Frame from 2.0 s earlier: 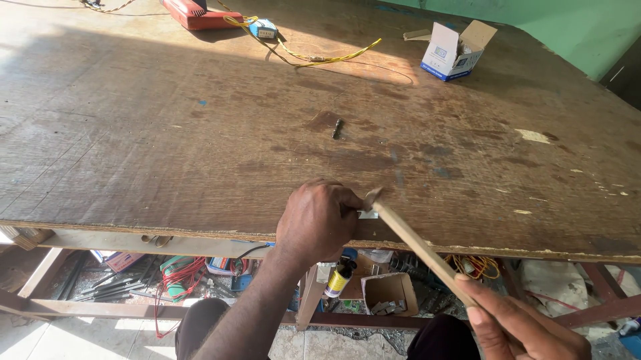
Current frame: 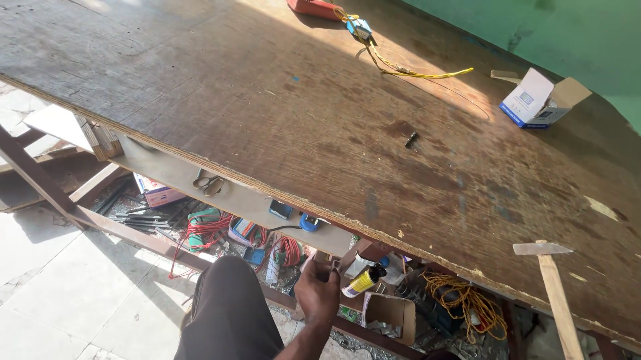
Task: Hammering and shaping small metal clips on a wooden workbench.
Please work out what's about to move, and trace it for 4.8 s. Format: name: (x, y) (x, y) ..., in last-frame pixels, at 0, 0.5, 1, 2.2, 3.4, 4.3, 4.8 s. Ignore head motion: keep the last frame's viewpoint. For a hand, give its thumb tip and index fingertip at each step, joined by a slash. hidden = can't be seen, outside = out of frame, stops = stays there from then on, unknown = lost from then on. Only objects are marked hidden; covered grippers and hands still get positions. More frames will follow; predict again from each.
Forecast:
wooden-handled hammer: hidden hidden (366, 318) (329, 260) (391, 341) (395, 318) (373, 314)
left hand: (332, 271)/(326, 271) (343, 275)/(336, 268) (348, 279)/(340, 267) (347, 273)/(338, 263) (346, 278)/(339, 265) (343, 274)/(342, 264) (332, 260)/(342, 263)

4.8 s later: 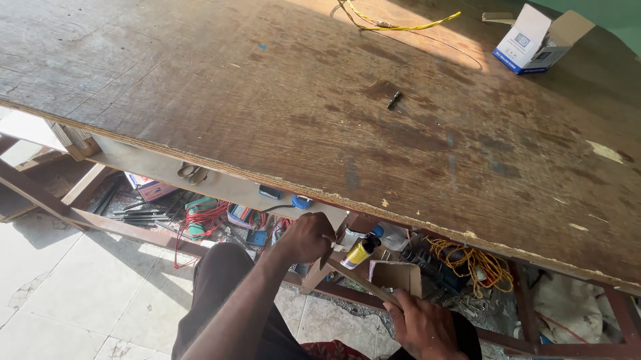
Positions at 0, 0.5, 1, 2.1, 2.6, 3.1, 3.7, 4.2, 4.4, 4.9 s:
wooden-handled hammer: (371, 287) (361, 324) (379, 277) (381, 294) (390, 263) (299, 228) (317, 231) (343, 221) (443, 200) (487, 223)
small silver metal clip: (335, 245) hidden hidden hidden (334, 247) (328, 233) (332, 238) (331, 243) (330, 247) (355, 274)
left hand: (322, 240)/(333, 241) (330, 240)/(331, 239) (332, 239)/(330, 237) (336, 252)/(332, 241) (335, 246)/(324, 250) (339, 242)/(329, 259) (342, 244)/(320, 246) (338, 249)/(326, 241) (336, 252)/(327, 252) (355, 280)/(348, 278)
right hand: (388, 308)/(395, 310) (391, 327)/(396, 310) (401, 284)/(410, 275) (411, 312)/(416, 303) (423, 288)/(418, 260) (334, 238)/(312, 226) (338, 232)/(327, 224) (390, 235)/(381, 222) (499, 238)/(495, 221) (546, 278)/(545, 259)

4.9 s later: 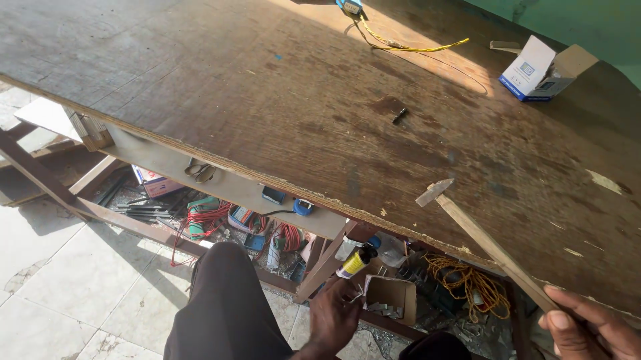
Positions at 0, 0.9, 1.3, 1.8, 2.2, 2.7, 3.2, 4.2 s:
wooden-handled hammer: (496, 252) (374, 330) (374, 292) (383, 288) (381, 286) (385, 286) (384, 304) (520, 277)
small silver metal clip: (359, 294) (358, 141) (356, 141) (356, 142) (358, 143) (357, 144) (357, 145) (351, 154)
left hand: (358, 300)/(351, 298) (346, 143)/(350, 137) (341, 141)/(347, 138) (342, 143)/(348, 139) (343, 147)/(349, 141) (343, 145)/(347, 142) (343, 147)/(346, 143) (339, 160)/(342, 153)
right hand: (555, 314)/(554, 294) (405, 325)/(407, 313) (409, 296)/(407, 284) (415, 297)/(410, 284) (418, 294)/(414, 277) (418, 296)/(417, 278) (418, 296)/(416, 278) (531, 313)/(521, 294)

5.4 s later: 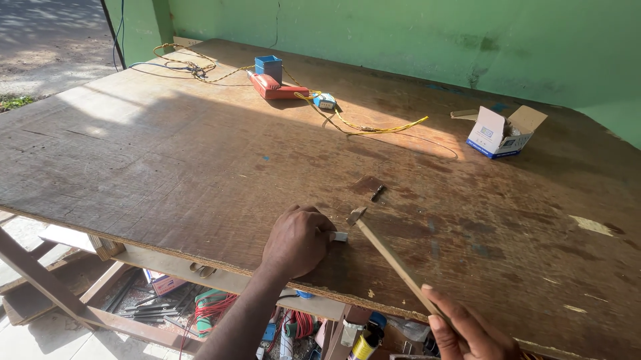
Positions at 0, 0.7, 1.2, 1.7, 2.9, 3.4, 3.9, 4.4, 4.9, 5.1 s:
wooden-handled hammer: (401, 270) (404, 265) (396, 263) (394, 265) (435, 192) (449, 179) (447, 171) (457, 146) (462, 137) (462, 135)
small silver metal clip: (340, 236) (340, 236) (342, 236) (342, 235) (381, 189) (411, 161) (393, 159) stops
short dark metal punch: (378, 193) (378, 193) (378, 193) (378, 193) (378, 193) (378, 193) (378, 193) (386, 189) (418, 195) (420, 199)
left hand: (331, 234)/(332, 232) (329, 233)/(329, 229) (334, 238)/(331, 234) (335, 236)/(330, 233) (382, 199)/(379, 193) (405, 175)/(410, 149) (378, 187)/(369, 187) (387, 191)/(378, 185) (413, 191)/(427, 183) (416, 197)/(428, 191)
right hand: (436, 312)/(431, 288) (436, 312)/(433, 286) (429, 308)/(427, 283) (423, 306)/(421, 282) (447, 207)/(453, 193) (464, 199)/(470, 189) (467, 190)/(475, 184) (478, 166)/(479, 169) (480, 161)/(481, 167) (480, 159)/(482, 166)

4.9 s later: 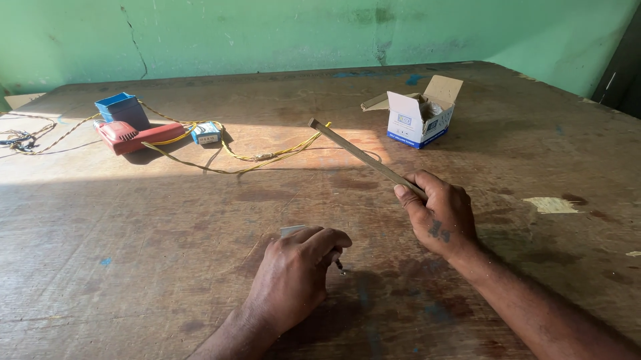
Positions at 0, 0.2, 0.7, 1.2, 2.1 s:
wooden-handled hammer: (371, 162) (370, 160) (359, 180) (397, 189) (411, 162)
short dark metal punch: (339, 264) (341, 268) (344, 257) (348, 252) (347, 249)
left hand: (332, 257)/(345, 242) (337, 263)/(349, 252) (350, 269)/(344, 259) stops
right hand: (397, 187)/(401, 191) (397, 186)/(401, 189) (387, 199)/(386, 192) (413, 201)/(423, 192) (414, 186)/(441, 203)

